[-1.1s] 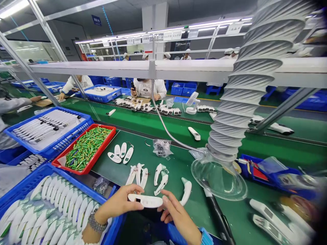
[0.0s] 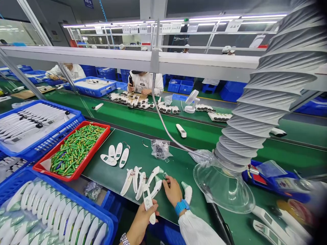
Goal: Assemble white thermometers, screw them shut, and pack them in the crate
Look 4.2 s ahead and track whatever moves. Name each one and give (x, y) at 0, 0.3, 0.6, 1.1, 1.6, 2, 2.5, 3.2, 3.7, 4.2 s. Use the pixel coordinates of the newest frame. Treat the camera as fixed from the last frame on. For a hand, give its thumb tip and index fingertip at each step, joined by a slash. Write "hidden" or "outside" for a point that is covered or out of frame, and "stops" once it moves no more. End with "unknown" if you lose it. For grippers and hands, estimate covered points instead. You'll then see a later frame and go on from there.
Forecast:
white thermometer front cover: (149, 203) (148, 202) (143, 196) (168, 213) (196, 239) outside outside outside outside outside
small clear display lens: (166, 176) (166, 176) (164, 181) (192, 237) outside outside outside outside outside outside
left hand: (158, 203)/(156, 201) (156, 200)/(155, 200) (154, 195)/(152, 196) (192, 226)/(183, 223) outside outside unknown
right hand: (163, 179)/(164, 177) (163, 174)/(165, 173) (163, 182)/(164, 180) outside/(191, 232) outside outside outside outside outside outside

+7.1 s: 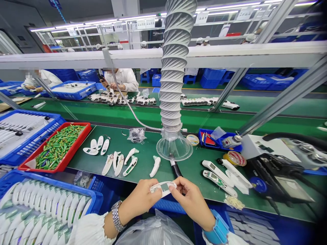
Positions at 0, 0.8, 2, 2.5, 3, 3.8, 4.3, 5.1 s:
white thermometer front cover: (162, 189) (158, 181) (160, 191) hidden hidden (171, 206) stops
small clear display lens: (165, 187) (160, 175) (163, 182) hidden hidden (177, 199) stops
left hand: (161, 188)/(158, 195) (171, 191)/(170, 191) (179, 208)/(175, 214) unknown
right hand: (170, 184)/(172, 190) (182, 192)/(181, 178) (186, 184)/(185, 187) unknown

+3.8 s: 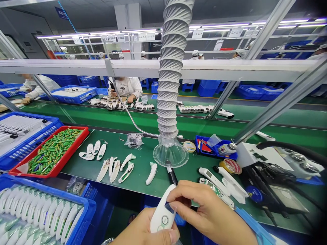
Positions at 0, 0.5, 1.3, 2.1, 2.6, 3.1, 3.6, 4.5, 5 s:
white thermometer front cover: (164, 213) (164, 213) (165, 213) (165, 212) (163, 205) (155, 203) (202, 237) outside outside
small clear display lens: (170, 206) (170, 207) (171, 206) (171, 205) (167, 199) (159, 193) (206, 225) outside outside
thermometer body with green circuit board: (126, 173) (126, 173) (126, 173) (126, 173) (126, 173) (126, 173) (131, 171) (249, 231) outside
left hand: (182, 232)/(173, 239) (182, 232)/(172, 241) (182, 232)/(173, 241) (181, 233)/(173, 240) (175, 220)/(172, 221) (147, 201)/(146, 193) (129, 175)/(129, 179) unknown
right hand: (173, 201)/(168, 208) (173, 202)/(168, 209) (175, 202)/(170, 208) (174, 196)/(170, 180) (181, 187)/(178, 173) (152, 194)/(148, 192) (198, 222)/(195, 220) outside outside

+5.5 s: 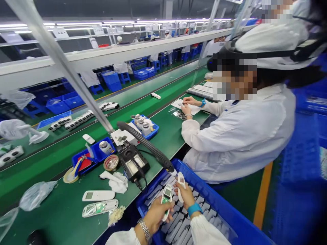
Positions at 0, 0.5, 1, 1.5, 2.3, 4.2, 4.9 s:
white thermometer front cover: (181, 186) (177, 195) outside outside outside outside outside
small clear display lens: (182, 180) (178, 190) outside hidden hidden hidden hidden
thermometer body with green circuit board: (167, 201) outside hidden hidden hidden outside outside
left hand: (176, 200)/(171, 202) outside outside unknown
right hand: (177, 180)/(176, 180) (168, 194)/(172, 184) outside unknown

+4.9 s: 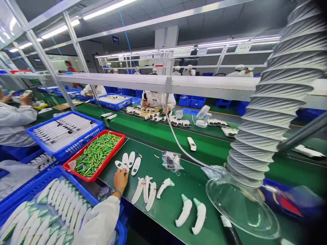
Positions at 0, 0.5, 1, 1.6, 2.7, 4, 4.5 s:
white thermometer front cover: (122, 165) (113, 169) (113, 182) (128, 214) hidden outside hidden
small clear display lens: hidden hidden (181, 175) (172, 181) outside outside outside
left hand: (128, 172)/(127, 171) (116, 173)/(116, 174) (116, 189)/(110, 188) (134, 225)/(136, 202) unknown

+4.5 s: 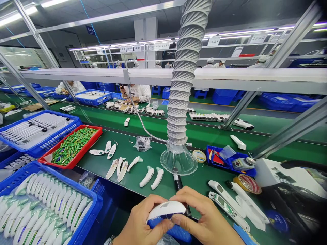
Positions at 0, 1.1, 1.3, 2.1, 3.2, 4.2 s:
white thermometer front cover: (166, 210) (166, 231) (161, 231) (163, 226) (168, 213) (172, 217)
small clear display lens: (167, 216) (173, 228) (172, 230) (171, 224) (171, 211) (176, 214)
left hand: (173, 220)/(169, 207) outside/(165, 230) outside/(165, 230) outside/(163, 226) (166, 211)/(163, 218) (172, 211)/(168, 220)
right hand: (173, 214)/(169, 206) (177, 237)/(171, 223) (176, 240)/(169, 226) (178, 230)/(171, 220) (177, 206)/(178, 216) (182, 208)/(181, 215)

